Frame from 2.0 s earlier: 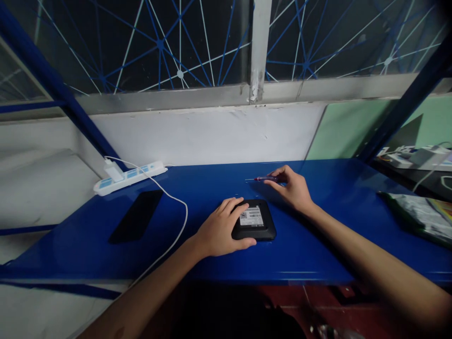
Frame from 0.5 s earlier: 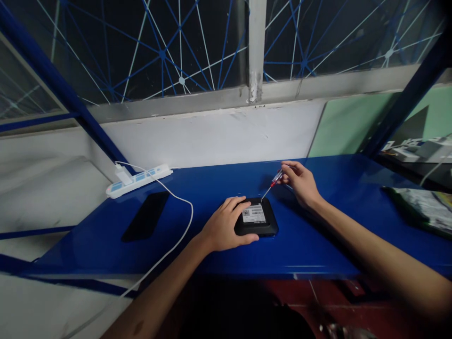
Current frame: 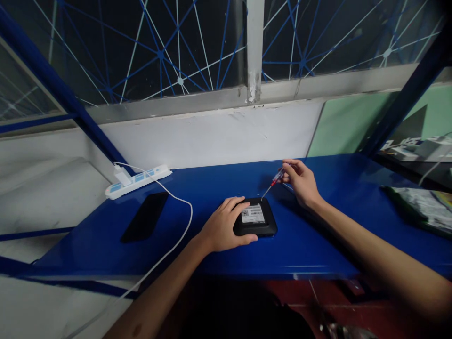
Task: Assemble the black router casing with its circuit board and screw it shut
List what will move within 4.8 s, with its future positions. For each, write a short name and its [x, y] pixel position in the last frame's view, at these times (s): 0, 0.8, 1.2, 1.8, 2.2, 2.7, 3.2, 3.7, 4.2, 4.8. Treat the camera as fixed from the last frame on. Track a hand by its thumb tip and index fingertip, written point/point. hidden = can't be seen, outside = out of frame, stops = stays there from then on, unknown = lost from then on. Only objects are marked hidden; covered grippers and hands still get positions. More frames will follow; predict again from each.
small screwdriver with red and clear handle: [273, 184] [271, 186] [272, 189] [274, 188] [276, 182] [273, 180] [277, 182] [272, 196] [272, 196] [258, 184]
left hand: [257, 240]/[251, 204] [257, 240]/[251, 204] [257, 240]/[251, 204] [257, 240]/[250, 204] [257, 240]/[250, 204] [256, 240]/[250, 205] [256, 238]/[248, 203] [255, 238]/[248, 202] [256, 239]/[249, 202] [246, 210]/[234, 198]
right hand: [283, 163]/[283, 163] [278, 166]/[279, 165] [274, 170]/[277, 171] [277, 169]/[282, 170] [282, 165]/[287, 164] [278, 168]/[285, 165] [285, 161]/[285, 160] [274, 172]/[271, 169] [272, 173]/[271, 170] [268, 177]/[273, 175]

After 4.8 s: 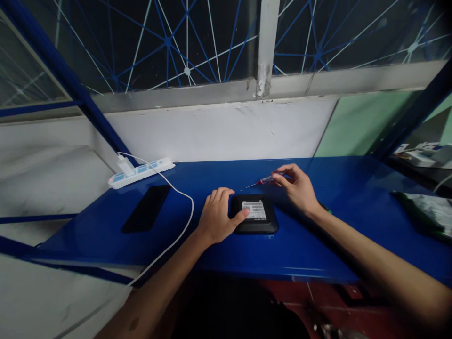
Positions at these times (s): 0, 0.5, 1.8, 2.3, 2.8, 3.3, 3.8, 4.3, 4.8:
small screwdriver with red and clear handle: [262, 182] [259, 184] [258, 195] [256, 198] [257, 198] [274, 186] stops
left hand: [249, 208]/[237, 195] [254, 217]/[242, 198] [258, 234]/[244, 200] [257, 233]/[244, 201] [257, 233]/[245, 200] [258, 237]/[248, 198] [259, 244]/[249, 200] [258, 242]/[249, 200] [256, 239]/[249, 200]
right hand: [273, 175]/[279, 173] [270, 177]/[275, 175] [271, 178]/[270, 175] [268, 181]/[268, 178] [267, 182]/[268, 178] [286, 166]/[285, 162] [284, 169]/[283, 159] [285, 170]/[281, 157] [283, 171]/[280, 156]

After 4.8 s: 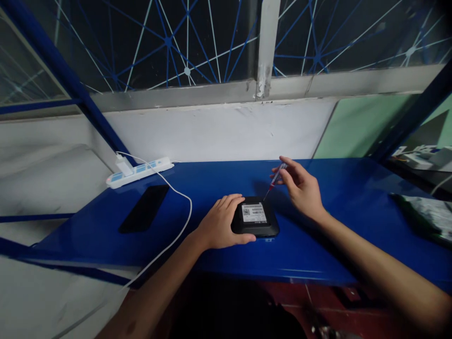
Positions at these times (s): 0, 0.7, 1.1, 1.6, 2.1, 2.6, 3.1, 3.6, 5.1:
black router with white label: [255, 217] [254, 218] [255, 217] [255, 217] [255, 216] [253, 217] [254, 215] [251, 208] hidden
left hand: [254, 241]/[247, 201] [254, 241]/[246, 201] [254, 241]/[246, 201] [254, 242]/[245, 201] [255, 241]/[247, 201] [257, 248]/[250, 201] [256, 240]/[245, 198] [254, 228]/[240, 193] unknown

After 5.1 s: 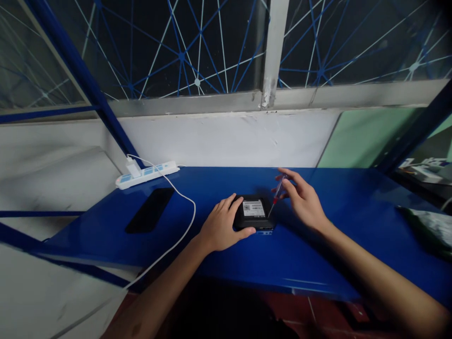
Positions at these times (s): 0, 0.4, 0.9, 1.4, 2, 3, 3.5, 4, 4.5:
small screwdriver with red and clear handle: [275, 199] [275, 198] [276, 198] [277, 201] [278, 202] [275, 199] [255, 195] stops
right hand: [282, 180]/[277, 170] [281, 182]/[278, 168] [283, 179]/[278, 169] [284, 180]/[277, 171] [278, 183]/[277, 172] [277, 183]/[283, 165] [258, 185]/[262, 171] [259, 189]/[262, 173] [259, 190]/[260, 173]

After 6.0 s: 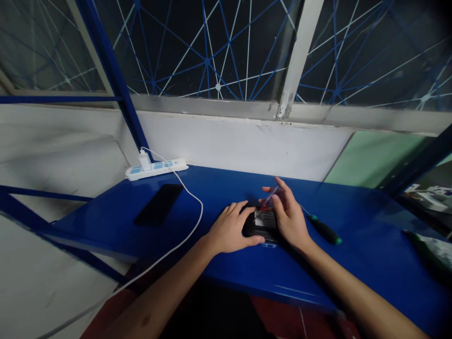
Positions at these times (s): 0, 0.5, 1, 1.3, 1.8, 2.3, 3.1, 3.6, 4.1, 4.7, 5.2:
small screwdriver with red and clear handle: [265, 203] [267, 203] [267, 205] [267, 204] [268, 207] [268, 206] [272, 204] [288, 195] stops
right hand: [273, 196]/[275, 177] [270, 196]/[274, 183] [274, 194]/[273, 181] [278, 194]/[276, 178] [270, 196]/[273, 185] [269, 197]/[274, 180] [274, 194]/[287, 175] [289, 185]/[301, 172] [287, 185]/[298, 175] [291, 183]/[296, 177] [287, 185]/[294, 173]

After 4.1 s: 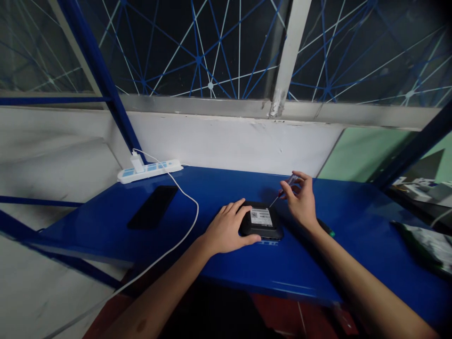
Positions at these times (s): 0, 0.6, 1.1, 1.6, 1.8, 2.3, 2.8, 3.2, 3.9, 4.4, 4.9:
right hand: [282, 183]/[292, 173] [286, 180]/[291, 174] [282, 182]/[289, 171] [285, 181]/[290, 176] [290, 179]/[290, 171] [287, 180]/[290, 173] [282, 183]/[289, 172] [282, 176]/[283, 170] [293, 176]/[286, 170] [286, 180]/[285, 169] [283, 182]/[280, 174]

